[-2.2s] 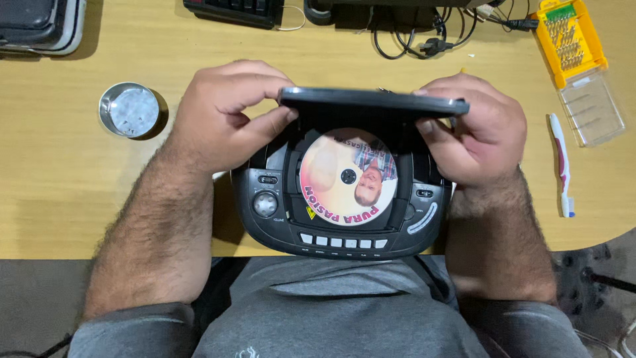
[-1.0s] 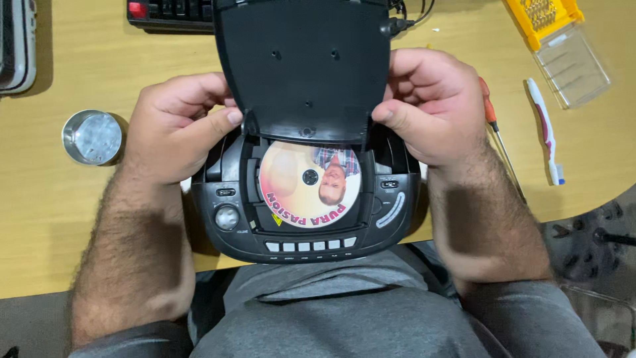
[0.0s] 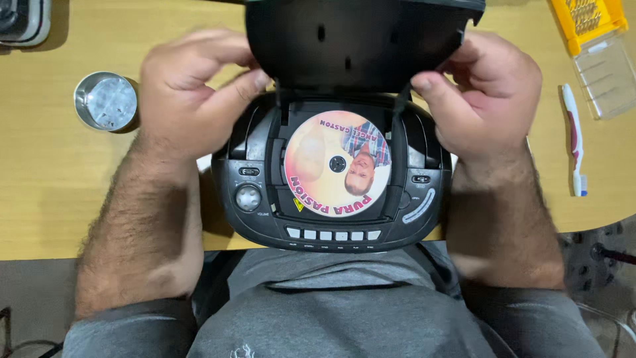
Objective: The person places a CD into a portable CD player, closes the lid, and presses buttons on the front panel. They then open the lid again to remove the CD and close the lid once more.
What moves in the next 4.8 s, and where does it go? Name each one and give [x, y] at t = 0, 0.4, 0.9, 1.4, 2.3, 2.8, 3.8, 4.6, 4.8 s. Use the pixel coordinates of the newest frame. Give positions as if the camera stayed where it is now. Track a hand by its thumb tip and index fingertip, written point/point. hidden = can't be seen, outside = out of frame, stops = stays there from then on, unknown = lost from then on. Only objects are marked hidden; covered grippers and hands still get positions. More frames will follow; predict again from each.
black CD player lid: [356, 40] [348, 33] [340, 45] [362, 46] [388, 52] [379, 100] [366, 120] [351, 118] [346, 132]
left hand: [274, 70]/[266, 66] [266, 64]/[259, 53] [262, 66]/[261, 44] [277, 86]/[269, 67] [258, 91]/[260, 80] [257, 100]/[253, 100] [277, 105]/[271, 99] [273, 111]/[289, 93] [275, 116]/[286, 99]
right hand: [414, 71]/[423, 60] [413, 66]/[429, 56] [400, 93]/[429, 79] [415, 79]/[443, 79] [454, 73]/[478, 43] [432, 101]/[458, 87] [423, 120]/[422, 95] [404, 121]/[419, 107] [404, 126]/[411, 114]

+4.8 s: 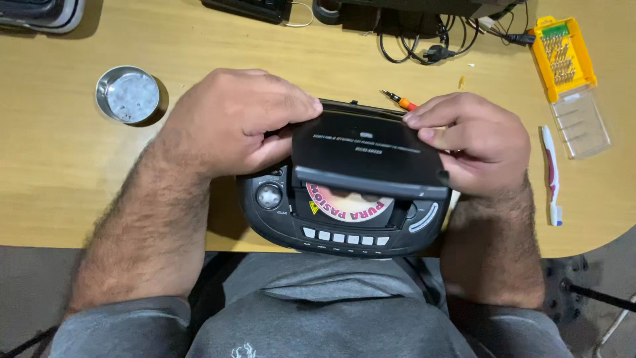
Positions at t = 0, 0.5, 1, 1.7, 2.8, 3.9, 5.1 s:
black CD player lid: [368, 150] [361, 162] [352, 170] stops
left hand: [306, 129]/[319, 115] [279, 226]/[316, 116] [298, 212]/[316, 118] [305, 227]/[321, 112] [307, 230]/[344, 114] [297, 199]/[316, 107] [294, 224]/[320, 123]
right hand: [419, 150]/[426, 140] [426, 188]/[419, 148] [410, 201]/[410, 129] [409, 137]/[414, 133] [401, 138]/[421, 131] [414, 162]/[397, 117] [410, 201]/[417, 184]

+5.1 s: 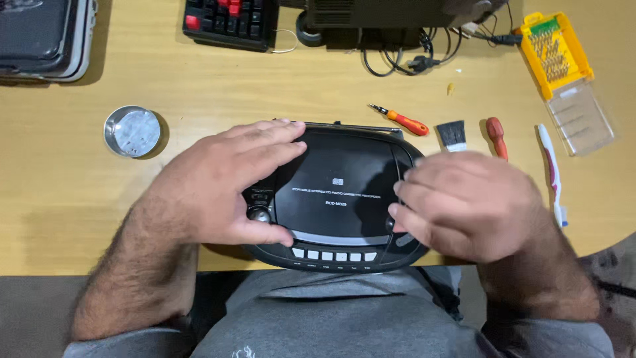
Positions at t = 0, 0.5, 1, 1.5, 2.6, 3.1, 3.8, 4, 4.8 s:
black CD player lid: [336, 190] [336, 194] [335, 192] [333, 191] [354, 188] [352, 196] [350, 190] [347, 191] [334, 191]
left hand: [285, 244]/[302, 147] [290, 252]/[307, 147] [297, 262]/[311, 144] [300, 255]/[318, 143] [353, 254]/[409, 148] [351, 265]/[409, 159] [360, 266]/[392, 156] [362, 249]/[391, 154] [353, 257]/[362, 139]
right hand: [392, 217]/[398, 199] [396, 224]/[391, 217] [399, 215]/[390, 179] [395, 228]/[393, 189] [406, 187]/[399, 157] [400, 184]/[397, 150] [398, 188]/[403, 143] [395, 193]/[398, 146] [398, 213]/[403, 155]

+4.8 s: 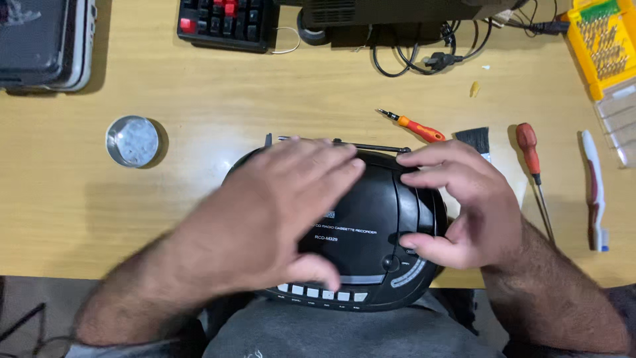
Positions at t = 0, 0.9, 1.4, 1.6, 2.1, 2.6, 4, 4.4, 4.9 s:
black portable CD player: [332, 227] [332, 227] [332, 227] [332, 227] [332, 227] [321, 225] [311, 254] [316, 256] [318, 249]
left hand: [343, 295]/[357, 164] [233, 233]/[265, 177] [235, 266]/[272, 187] [273, 281]/[283, 185] [277, 266]/[283, 176] [249, 267]/[268, 187] [241, 320]/[199, 215] [281, 326]/[207, 235] [284, 319]/[213, 250]
right hand: [399, 243]/[406, 179] [396, 265]/[391, 238] [402, 248]/[396, 237] [392, 266]/[390, 236] [391, 269]/[383, 216] [344, 329]/[338, 297] [393, 322]/[461, 265] [345, 331]/[427, 291] [347, 325]/[423, 288]

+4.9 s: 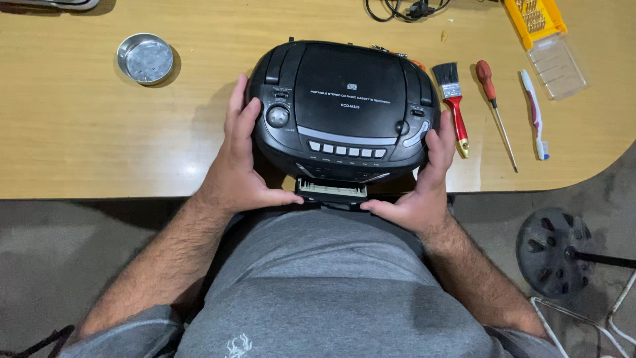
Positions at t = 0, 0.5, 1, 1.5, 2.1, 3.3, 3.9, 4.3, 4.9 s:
black portable CD player: [344, 115] [344, 114] [340, 112] [339, 113] [339, 113] [339, 113] [341, 112] [345, 115] [359, 83]
left hand: [304, 205]/[257, 103] [307, 186]/[259, 103] [301, 196]/[256, 103] [302, 195]/[257, 103] [302, 193]/[256, 104] [300, 187]/[256, 104] [307, 191]/[259, 102] [307, 187]/[260, 99] [313, 122]/[258, 24]
right hand: [361, 207]/[432, 132] [366, 191]/[420, 132] [345, 207]/[364, 157] [341, 215]/[350, 156] [334, 221]/[335, 154] [325, 237]/[314, 151] [378, 207]/[446, 111] [365, 190]/[431, 117] [418, 114]/[453, 50]

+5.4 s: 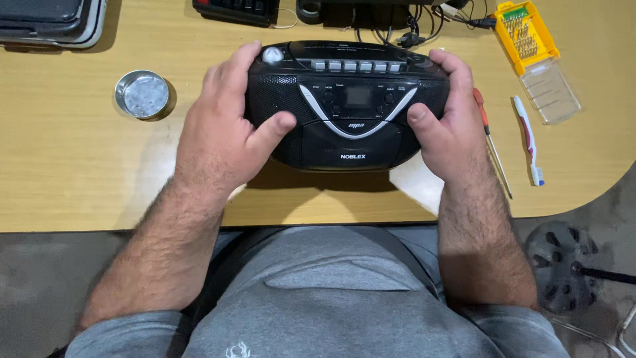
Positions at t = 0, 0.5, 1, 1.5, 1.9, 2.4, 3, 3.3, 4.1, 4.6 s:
black portable CD player: [348, 103] [351, 103] [350, 107] [351, 143] [348, 145] [347, 144] [344, 138] [345, 141] [347, 156] [346, 165]
left hand: [294, 117]/[257, 45] [313, 174]/[269, 60] [311, 179]/[270, 64] [311, 217]/[285, 137] [275, 157]/[275, 83] [291, 144]/[297, 81] [260, 131]/[288, 66] [273, 122]/[288, 67] [263, 167]/[293, 78] [268, 169]/[300, 84]
right hand: [414, 111]/[434, 55] [345, 134]/[412, 54] [409, 134]/[448, 67] [405, 202]/[446, 115] [451, 137]/[426, 95] [401, 122]/[376, 76] [426, 130]/[417, 101] [444, 94]/[397, 77] [439, 132]/[399, 87] [378, 102]/[376, 109]

